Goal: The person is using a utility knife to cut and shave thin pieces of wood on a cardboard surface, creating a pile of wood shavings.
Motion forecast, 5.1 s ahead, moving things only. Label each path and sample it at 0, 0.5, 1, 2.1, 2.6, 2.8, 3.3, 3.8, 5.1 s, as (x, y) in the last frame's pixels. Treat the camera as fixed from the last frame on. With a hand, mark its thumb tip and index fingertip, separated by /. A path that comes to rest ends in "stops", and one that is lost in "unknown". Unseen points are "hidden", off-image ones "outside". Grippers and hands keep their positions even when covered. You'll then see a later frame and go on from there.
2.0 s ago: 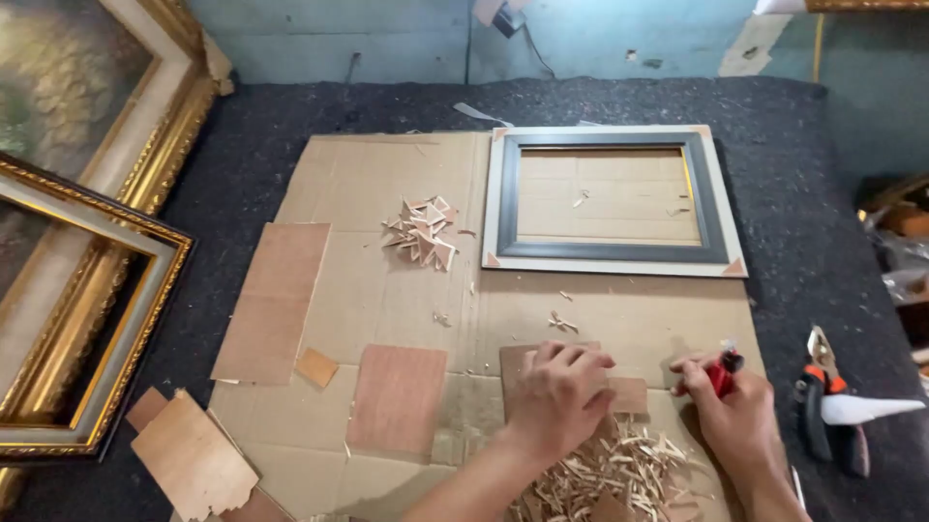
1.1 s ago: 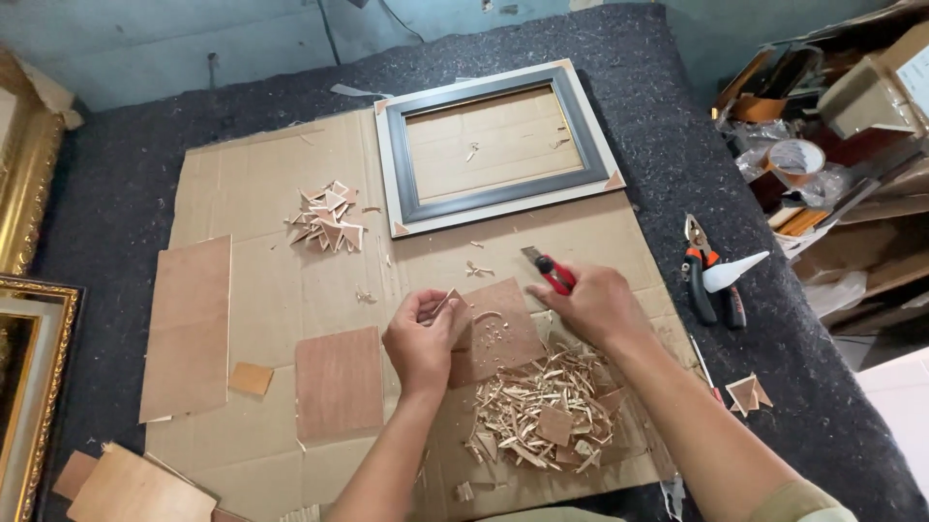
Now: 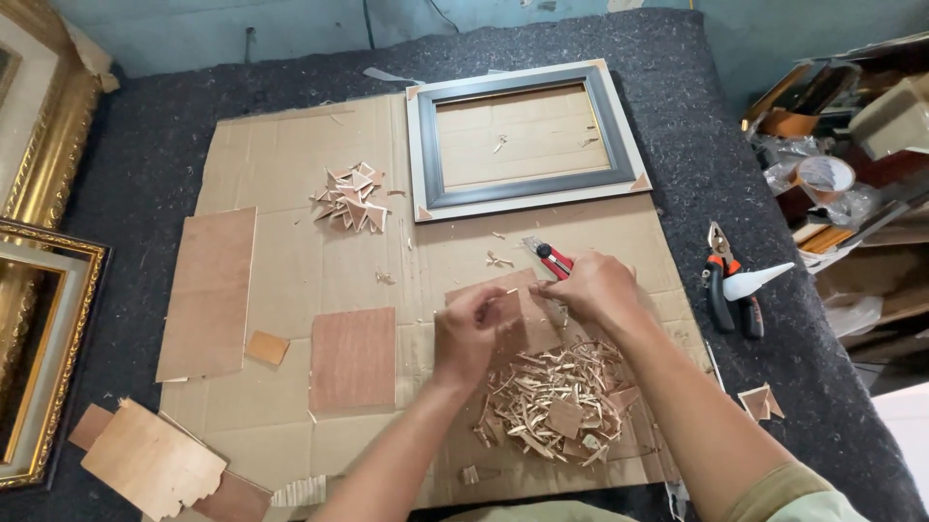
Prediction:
red utility knife: (553, 260) (550, 259) (518, 285) (511, 307) (535, 336) (550, 348) (551, 349) (555, 350) (531, 324)
small plywood piece: (507, 300) (498, 298) (498, 303) (493, 304) (501, 316) (502, 314) (501, 280) (514, 302) (512, 308)
left hand: (503, 310)/(509, 300) (490, 310)/(487, 307) (492, 313)/(484, 314) (497, 307)/(482, 310) (500, 310)/(485, 312) (497, 311)/(485, 313) (502, 295)/(502, 279) (501, 313)/(495, 311) (505, 310)/(492, 311)
right hand: (539, 298)/(565, 303) (532, 296)/(560, 302) (512, 303)/(528, 308) (507, 323)/(525, 332) (545, 351)/(558, 354) (560, 365)/(571, 358) (554, 368)/(565, 360) (553, 370)/(571, 372) (525, 331)/(544, 341)

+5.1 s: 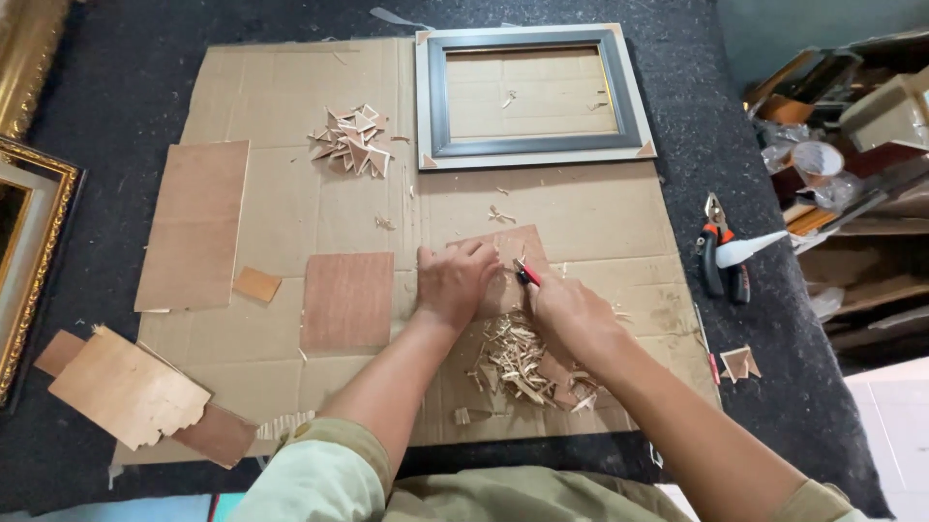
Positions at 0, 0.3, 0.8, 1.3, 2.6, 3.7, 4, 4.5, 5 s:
red utility knife: (528, 274) (538, 289) (554, 272) (538, 244) (520, 280) (510, 278) (501, 270) (529, 277) (527, 261)
small plywood piece: (508, 261) (509, 263) (511, 247) (503, 252) (482, 263) (480, 263) (475, 264) (472, 262) (491, 275)
left hand: (502, 261)/(488, 263) (501, 264)/(491, 265) (499, 261)/(509, 236) (509, 257)/(508, 261) (473, 264)/(468, 278) (473, 261)/(466, 274) (473, 260)/(464, 274) (466, 259)/(453, 279) (488, 278)/(491, 294)
right hand: (523, 279)/(539, 293) (537, 303)/(555, 318) (545, 303)/(552, 314) (526, 258)/(535, 278) (510, 283)/(536, 299) (502, 280)/(524, 298) (493, 276)/(521, 291) (508, 250)/(513, 281) (493, 260)/(503, 275)

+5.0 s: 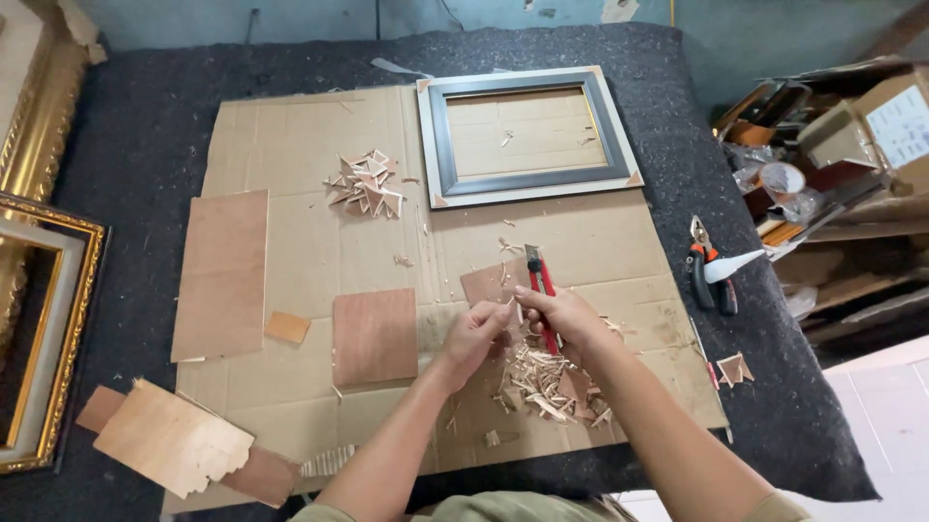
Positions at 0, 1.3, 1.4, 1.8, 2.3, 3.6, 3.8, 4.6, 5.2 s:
red utility knife: (543, 290) (523, 325) (522, 324) (518, 320) (510, 307) (548, 350) (555, 370) (556, 336) (599, 266)
small plywood piece: (512, 306) (491, 300) (492, 298) (491, 298) (489, 299) (499, 305) (480, 292) (496, 317) (438, 280)
left hand: (510, 308)/(514, 322) (485, 295)/(484, 310) (485, 294)/(482, 309) (486, 290)/(477, 306) (487, 288)/(478, 305) (497, 300)/(494, 325) (477, 287)/(477, 313) (497, 312)/(491, 338) (444, 285)/(448, 302)
right hand: (513, 292)/(521, 304) (510, 324)/(528, 341) (510, 323)/(525, 340) (505, 319)/(518, 330) (505, 307)/(525, 327) (531, 312)/(532, 354) (522, 331)/(554, 390) (534, 307)/(529, 330) (573, 282)/(587, 293)

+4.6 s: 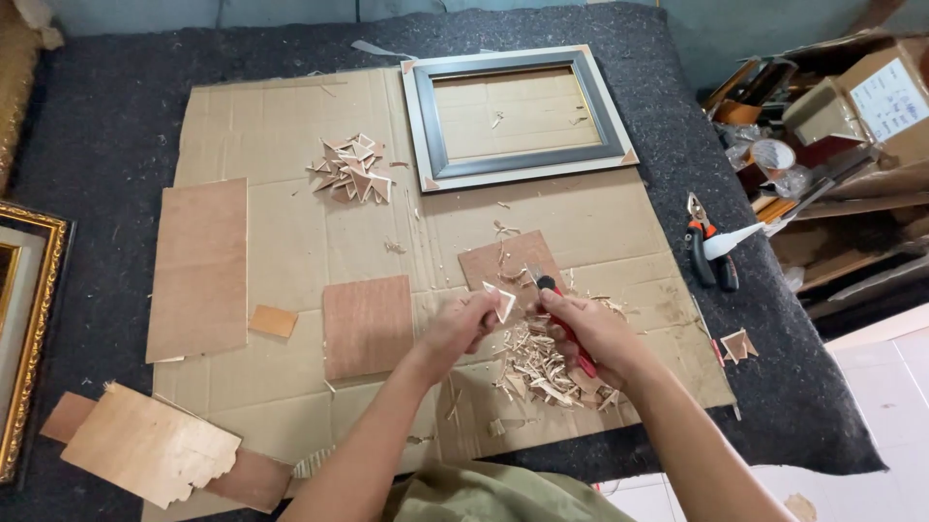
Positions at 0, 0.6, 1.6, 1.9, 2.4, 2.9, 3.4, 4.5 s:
red utility knife: (562, 319) (601, 247) (615, 245) stops
small plywood piece: (499, 302) (435, 267) (341, 167) hidden hidden hidden hidden hidden
small plywood triangle: hidden hidden hidden hidden (531, 263) (503, 246) (529, 290) (499, 282)
left hand: (499, 296)/(495, 324) (442, 271)/(447, 289) (337, 174)/(340, 182) (474, 224)/(472, 226) (531, 285)/(527, 280) (498, 256)/(498, 251) (526, 301)/(519, 303) (483, 272)/(498, 291)
right hand: (538, 289)/(534, 314) (574, 264)/(589, 275) (590, 253)/(603, 263) (588, 249)/(601, 259) (592, 250)/(602, 258) (593, 248)/(601, 256) (593, 250)/(601, 258) (589, 253)/(601, 273)

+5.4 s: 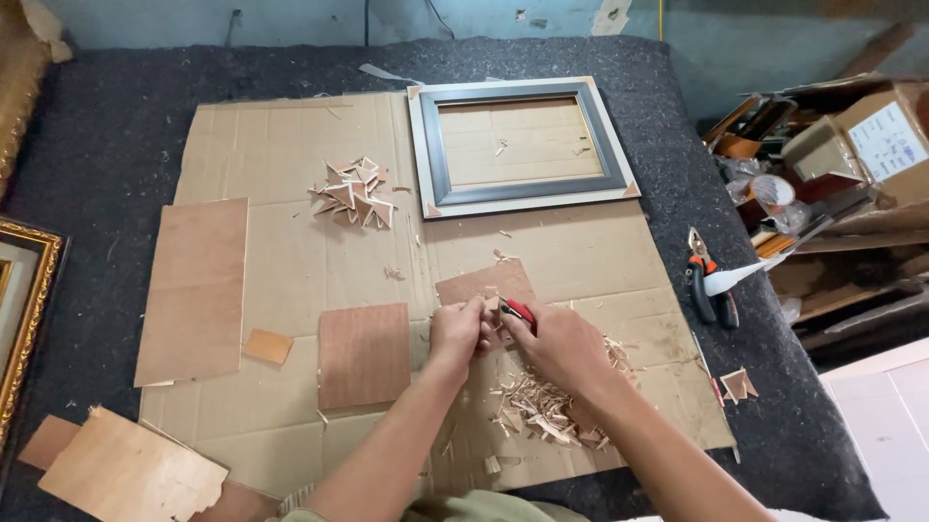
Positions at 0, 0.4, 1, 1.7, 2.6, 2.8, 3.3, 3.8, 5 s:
red utility knife: (518, 312) (519, 327) (513, 321) (552, 326) (552, 328) (547, 320) (547, 316) (522, 307) (515, 329)
small plywood triangle: (491, 300) (491, 306) (491, 307) (495, 304) (514, 328) (499, 308) (496, 312) (485, 306) (486, 309)
left hand: (482, 306)/(492, 317) (483, 307)/(491, 315) (482, 306)/(490, 316) (486, 302)/(492, 320) (506, 317)/(498, 344) (517, 324)/(503, 323) (505, 320)/(500, 321) (476, 296)/(484, 313) (478, 306)/(488, 318)
right hand: (504, 320)/(519, 329) (514, 328)/(527, 337) (512, 324)/(530, 336) (534, 288)/(530, 321) (523, 323)/(531, 334) (518, 315)/(523, 325) (509, 308)/(519, 321) (505, 310)/(517, 332) (506, 333)/(527, 354)

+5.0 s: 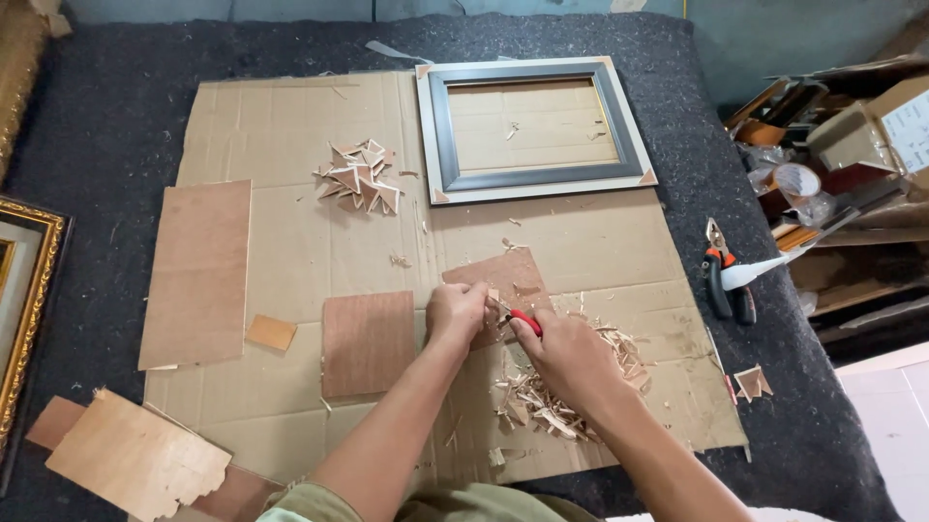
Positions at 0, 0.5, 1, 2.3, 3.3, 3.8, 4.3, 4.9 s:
red utility knife: (523, 319) (523, 319) (515, 314) (582, 383) (647, 271) (635, 267) (612, 266) (616, 269)
small plywood triangle: (492, 297) (493, 297) (494, 296) (510, 339) (573, 360) (517, 342) (403, 224) hidden
left hand: (484, 294)/(494, 307) (483, 293)/(495, 304) (488, 295)/(495, 307) (509, 346)/(506, 365) (576, 380)/(568, 377) (516, 365)/(512, 359) (404, 246)/(393, 243) (428, 320)/(378, 285)
right hand: (513, 323)/(534, 345) (515, 323)/(535, 342) (510, 318)/(529, 333) (564, 368)/(549, 367) (638, 283)/(638, 299) (629, 283)/(639, 290) (594, 287)/(612, 284) (596, 289)/(615, 282)

